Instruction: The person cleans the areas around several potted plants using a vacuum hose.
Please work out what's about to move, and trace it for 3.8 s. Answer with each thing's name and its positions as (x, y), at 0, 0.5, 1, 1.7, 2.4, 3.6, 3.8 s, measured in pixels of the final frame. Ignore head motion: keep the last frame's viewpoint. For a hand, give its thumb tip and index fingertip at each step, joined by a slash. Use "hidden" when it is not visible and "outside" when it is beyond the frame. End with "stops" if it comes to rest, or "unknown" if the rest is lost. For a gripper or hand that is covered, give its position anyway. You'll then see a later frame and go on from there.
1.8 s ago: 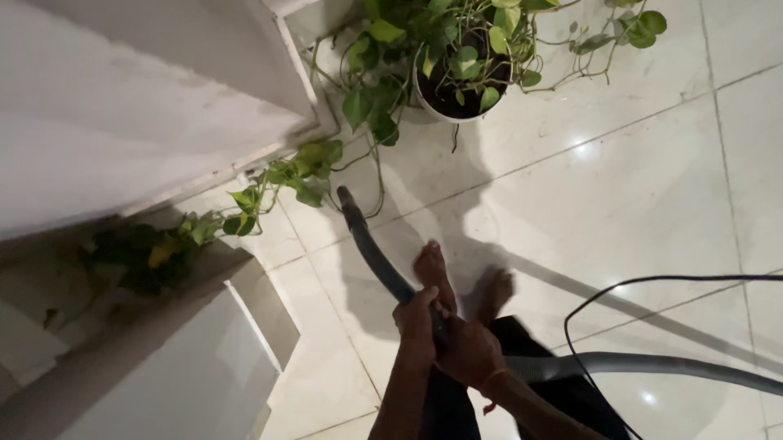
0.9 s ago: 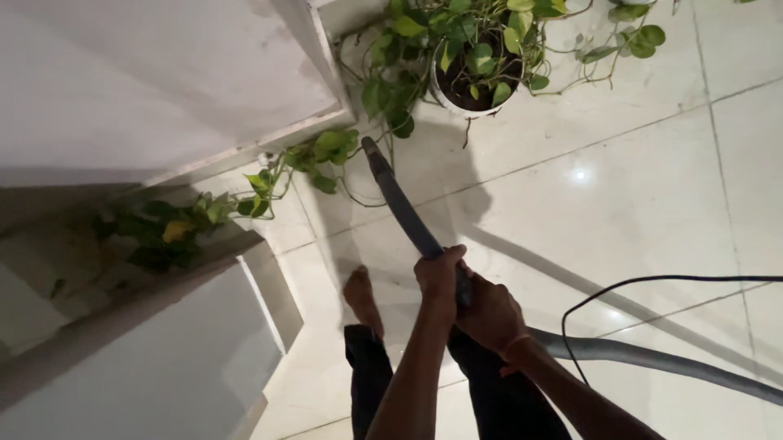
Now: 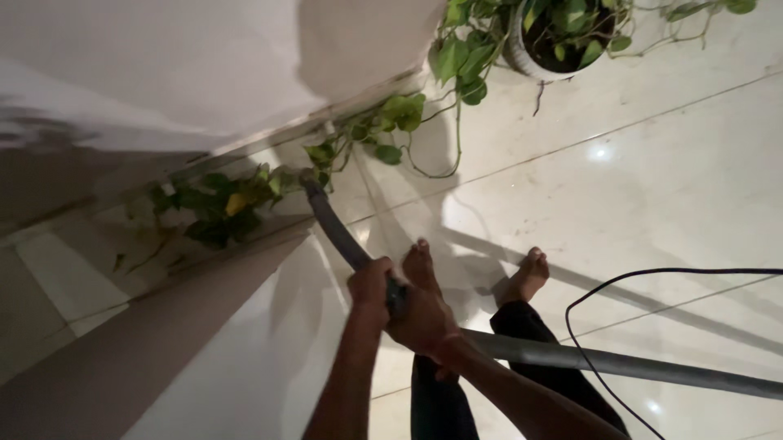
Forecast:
gray vacuum hose with nozzle: (355, 254) (259, 245) (344, 246) (409, 247) (426, 262) (437, 386) (426, 411)
left hand: (391, 260)/(389, 267) (302, 246)/(300, 249) (378, 245)/(376, 252) (447, 255)/(445, 252) (460, 271)/(458, 280) (468, 374)/(469, 380) (456, 402)/(457, 405)
right hand: (382, 316)/(392, 299) (299, 307)/(314, 298) (376, 296)/(387, 260) (444, 310)/(458, 297) (462, 324)/(472, 310) (492, 435)/(490, 414) outside

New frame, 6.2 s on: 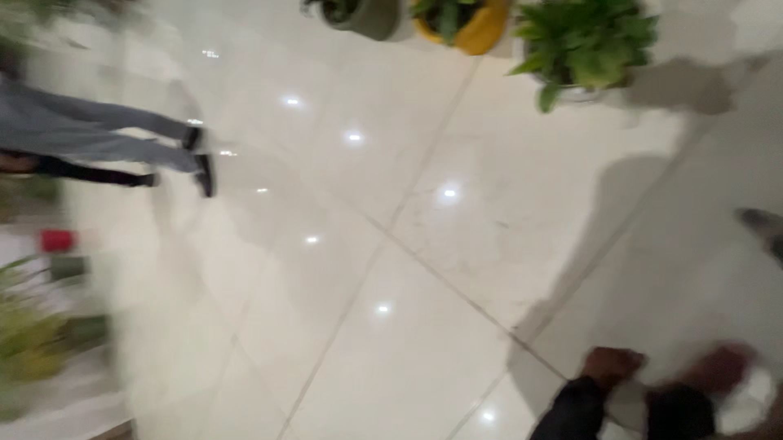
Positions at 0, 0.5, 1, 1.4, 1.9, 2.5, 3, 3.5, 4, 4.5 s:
gray vacuum hose with nozzle: (766, 227) outside (763, 279) (684, 267) (594, 226) (517, 179) (499, 186) (480, 163) (475, 125) (484, 56)
left hand: (651, 364)/(657, 349) outside outside/(770, 313) (723, 303)/(693, 292) (618, 247)/(600, 246) (534, 204)/(523, 185) (515, 208)/(507, 208) (496, 184)/(487, 186) (476, 145)/(471, 146) (482, 77)/(478, 83)
right hand: (492, 385)/(509, 387) outside (752, 358)/(765, 378) (673, 349)/(697, 332) (577, 293)/(598, 284) (502, 232)/(516, 229) (479, 231)/(488, 239) (452, 198)/(467, 208) (440, 167)/(455, 175) (446, 104)/(460, 103)

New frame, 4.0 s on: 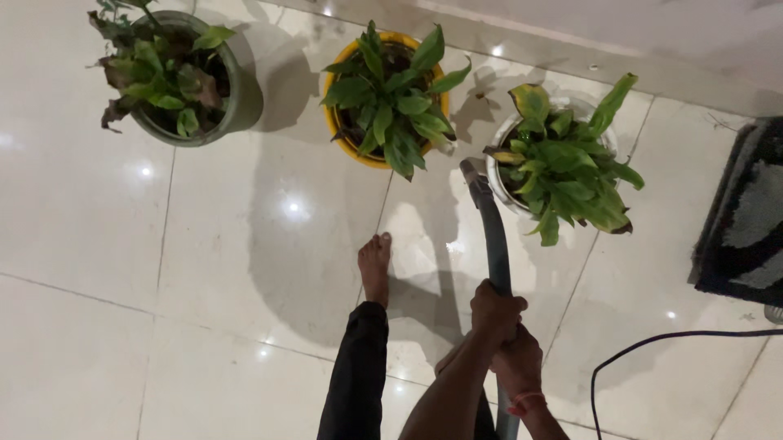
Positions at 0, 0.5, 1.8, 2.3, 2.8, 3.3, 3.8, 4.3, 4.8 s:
gray vacuum hose with nozzle: (499, 269) (492, 192) (404, 280) (341, 277) (300, 203) (298, 146) (281, 126) (261, 179) (240, 221)
left hand: (523, 302)/(504, 294) (510, 227)/(493, 224) (426, 311)/(419, 310) (368, 300)/(359, 297) (327, 228)/(318, 226) (324, 171)/(317, 168) (310, 153)/(303, 154) (284, 206)/(275, 205) (262, 248)/(263, 248)
right hand: (486, 335)/(495, 329) (469, 259)/(481, 252) (377, 339)/(390, 340) (311, 349)/(335, 325) (269, 260)/(293, 261) (265, 199)/(293, 203) (246, 183)/(270, 188) (233, 236)/(257, 229) (202, 279)/(236, 268)

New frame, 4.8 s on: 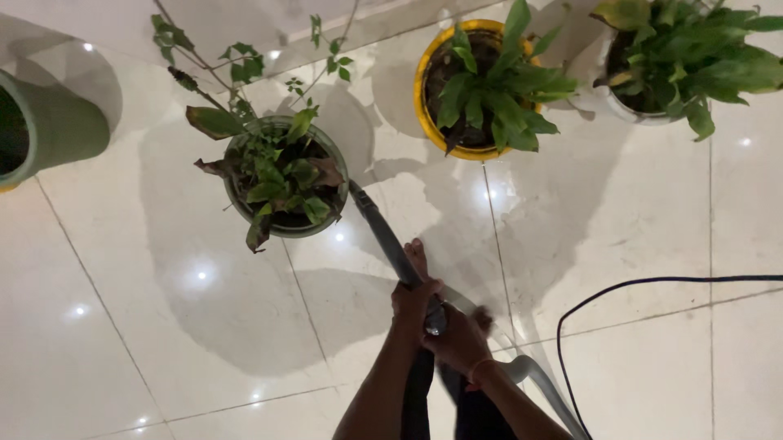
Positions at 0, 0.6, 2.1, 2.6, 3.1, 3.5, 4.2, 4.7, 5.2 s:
gray vacuum hose with nozzle: (405, 270) (382, 298) (271, 324) (237, 329) (142, 332) (64, 251) outside (87, 177) (140, 226)
left hand: (439, 283)/(432, 283) (413, 311)/(406, 311) (292, 352)/(288, 349) (262, 353)/(253, 353) (155, 361)/(151, 362) (78, 284)/(73, 286) (17, 133)/(12, 133) (116, 209)/(110, 212) (153, 257)/(149, 259)
right hand: (416, 336)/(429, 312) (397, 367)/(410, 343) (248, 401)/(274, 376) (201, 402)/(228, 387) (87, 394)/(135, 379) outside/(52, 297) outside (14, 224)/(63, 236) (95, 277)/(125, 287)

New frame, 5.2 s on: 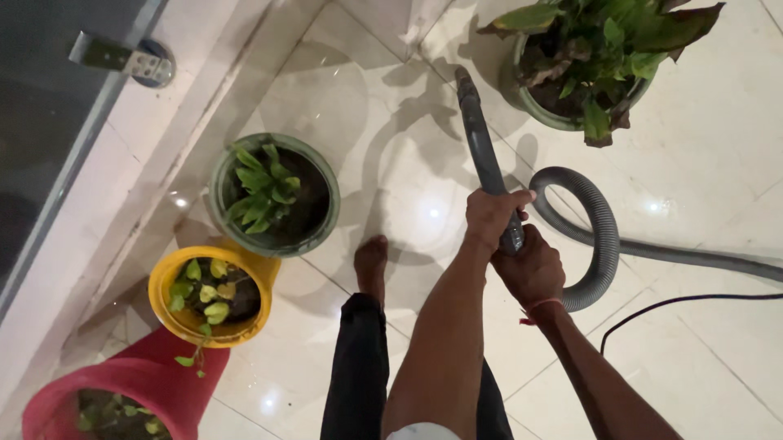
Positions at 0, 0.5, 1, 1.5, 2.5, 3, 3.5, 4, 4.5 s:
gray vacuum hose with nozzle: (491, 180) (457, 199) (437, 243) (411, 323) (347, 321) (350, 374) (284, 392) (299, 384) (290, 400)
left hand: (531, 195)/(519, 204) (494, 209)/(480, 213) (472, 243)/(465, 248) (445, 323)/(438, 326) (377, 324)/(376, 326) (381, 361)/(383, 362) (308, 369)/(311, 365) (326, 359)/(327, 360) (319, 373)/(322, 376)
right hand: (489, 247)/(511, 246) (470, 271)/(487, 259) (473, 306)/(485, 288) (444, 389)/(448, 363) (393, 374)/(395, 369) (384, 428)/(398, 417) (321, 438)/(331, 420) (329, 437)/(337, 407) outside/(336, 433)

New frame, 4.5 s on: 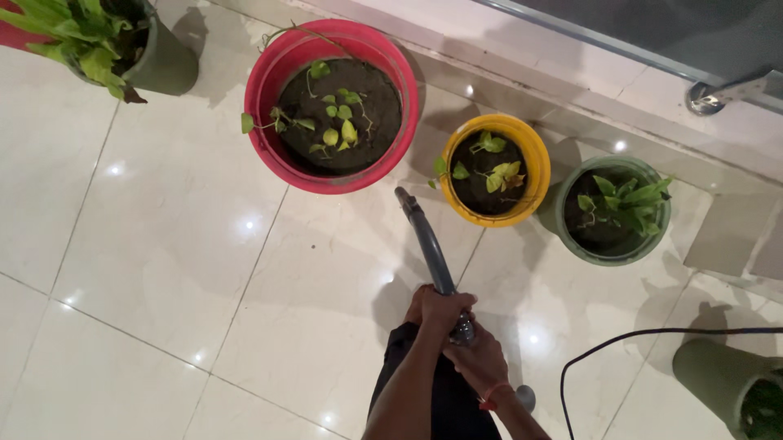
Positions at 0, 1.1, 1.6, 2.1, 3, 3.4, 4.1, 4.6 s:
gray vacuum hose with nozzle: (442, 279) (413, 301) (335, 275) (266, 194) (154, 28) (161, 43) (239, 140) (164, 108)
left hand: (474, 296)/(463, 298) (446, 314)/(446, 319) (363, 286)/(358, 292) (294, 208)/(293, 216) (195, 51)/(194, 58) (197, 69)/(195, 75) (234, 163)/(232, 171) (184, 128)/(181, 137)
right hand: (440, 342)/(451, 340) (421, 362)/(436, 347) (333, 332)/(355, 311) (253, 244)/(280, 244) (137, 72)/(167, 92) (130, 80)/(162, 96) (192, 177)/(215, 190) (133, 151)/(159, 148)

